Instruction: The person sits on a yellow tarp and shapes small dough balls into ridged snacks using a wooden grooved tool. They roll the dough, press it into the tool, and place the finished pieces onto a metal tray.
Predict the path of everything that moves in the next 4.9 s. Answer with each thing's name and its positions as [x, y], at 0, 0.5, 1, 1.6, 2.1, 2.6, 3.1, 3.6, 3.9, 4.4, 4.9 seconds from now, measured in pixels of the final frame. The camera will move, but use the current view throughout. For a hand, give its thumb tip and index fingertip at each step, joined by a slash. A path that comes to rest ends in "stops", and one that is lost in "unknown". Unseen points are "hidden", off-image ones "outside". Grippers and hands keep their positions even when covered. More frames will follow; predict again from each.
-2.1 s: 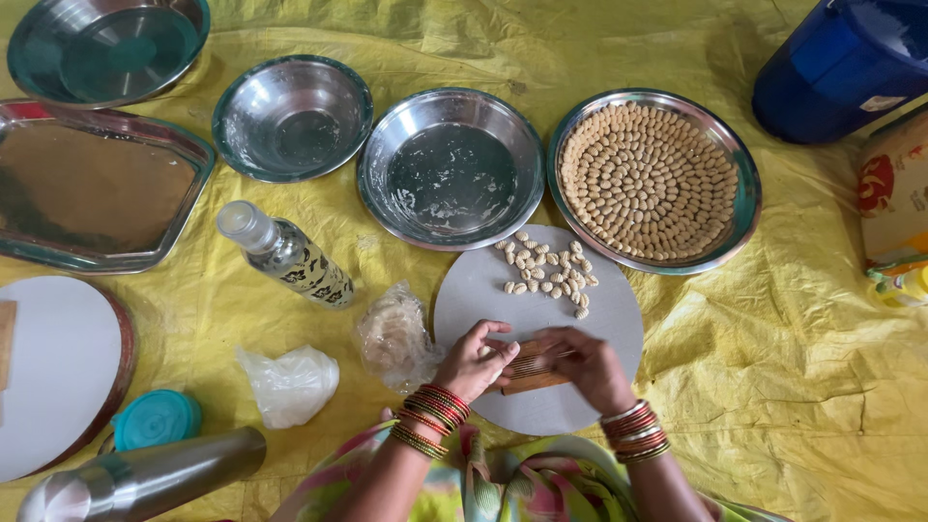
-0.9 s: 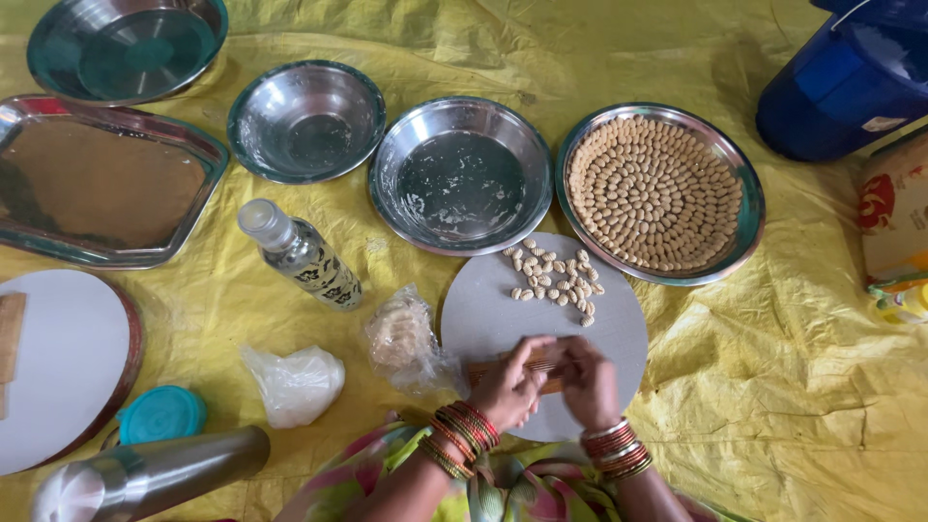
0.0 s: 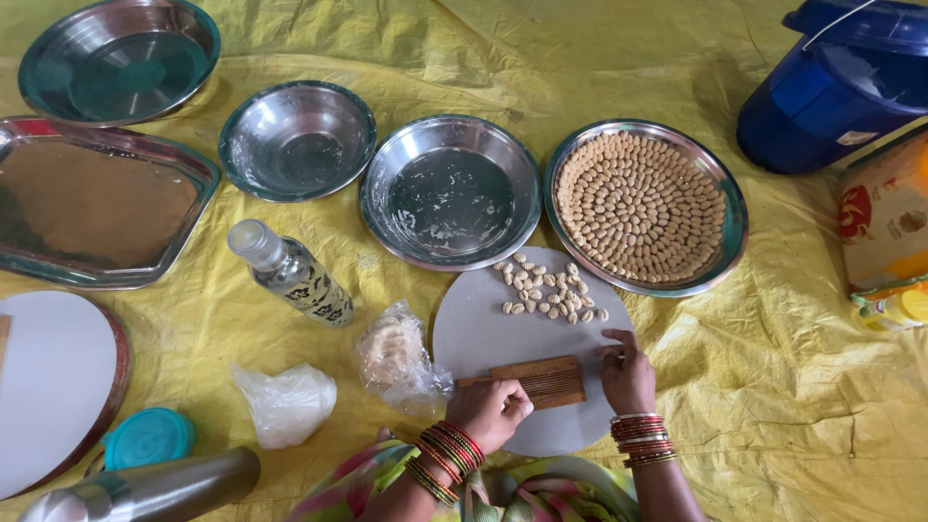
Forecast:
small dough ball: hidden [603, 339] [534, 359] [556, 355] [554, 355] [552, 364] [557, 358] [556, 353] [558, 356] [565, 356] [540, 378]
left hand: [531, 406]/[524, 406] [535, 414]/[519, 408] [519, 373]/[509, 380] [523, 383]/[512, 386] [524, 386]/[513, 388] [524, 388]/[514, 388] [520, 388]/[511, 389] [484, 399]/[464, 367] [466, 404]/[470, 363] [506, 388]/[483, 365] [504, 376]/[480, 378]
right hand: [615, 355]/[608, 333] [605, 342]/[609, 332] [539, 373]/[533, 355] [561, 355]/[546, 361] [559, 360]/[546, 347] [552, 367]/[546, 358] [558, 353]/[551, 373] [573, 344]/[545, 349] [567, 351]/[553, 350] [571, 355]/[563, 348] [542, 380]/[542, 368]

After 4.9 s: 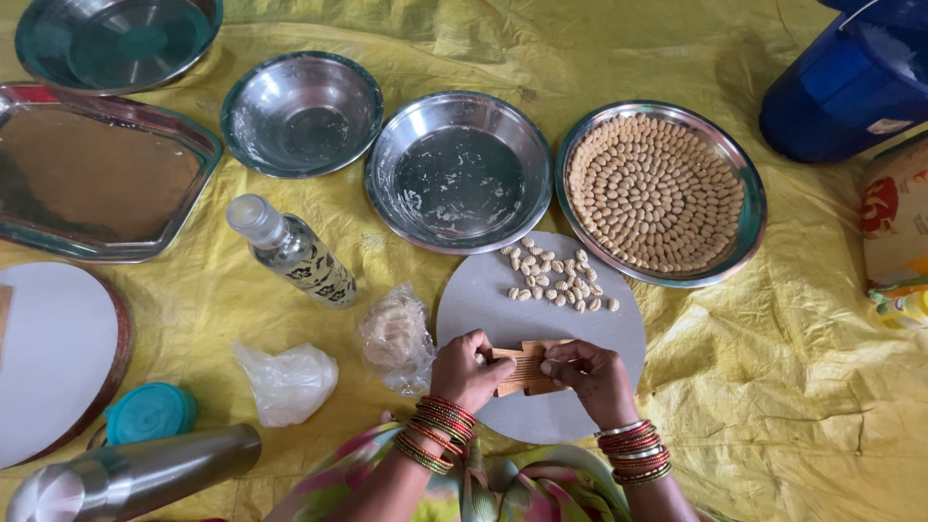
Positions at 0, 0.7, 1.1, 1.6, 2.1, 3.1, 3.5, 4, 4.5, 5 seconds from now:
small dough ball: [547, 367] [556, 364] [562, 362] [569, 359] [576, 357] [576, 357] [560, 361] [555, 363] [564, 364] [574, 362]
right hand: [549, 368]/[550, 357] [563, 364]/[562, 356] [572, 362]/[567, 352] [582, 359]/[579, 356] [588, 364]/[581, 356] [581, 361]/[573, 347] [567, 366]/[561, 355] [561, 365]/[562, 357] [575, 362]/[574, 356] [585, 363]/[584, 357]

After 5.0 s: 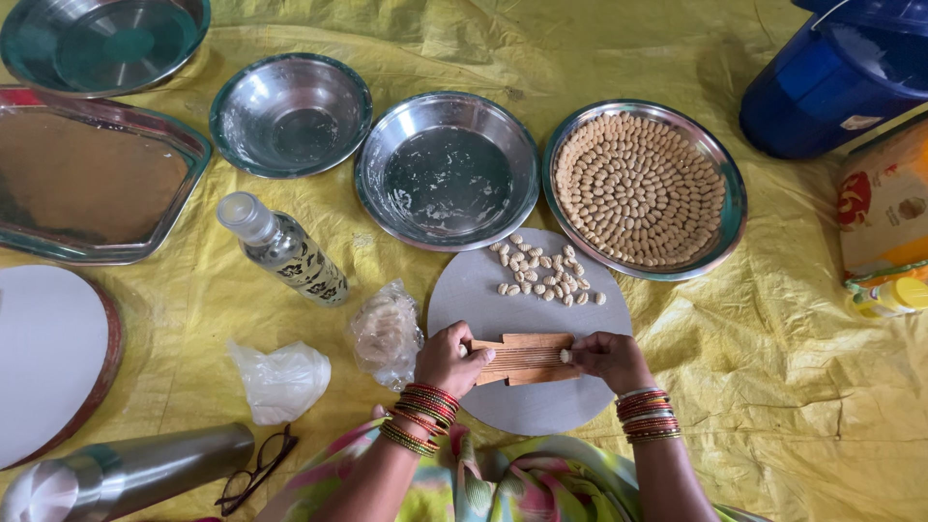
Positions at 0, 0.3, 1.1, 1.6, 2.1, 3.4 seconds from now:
right hand: [577, 356]/[576, 350] [586, 357]/[581, 346] [580, 361]/[577, 349] [590, 361]/[581, 350] [595, 356]/[587, 352] [586, 355]/[582, 352]

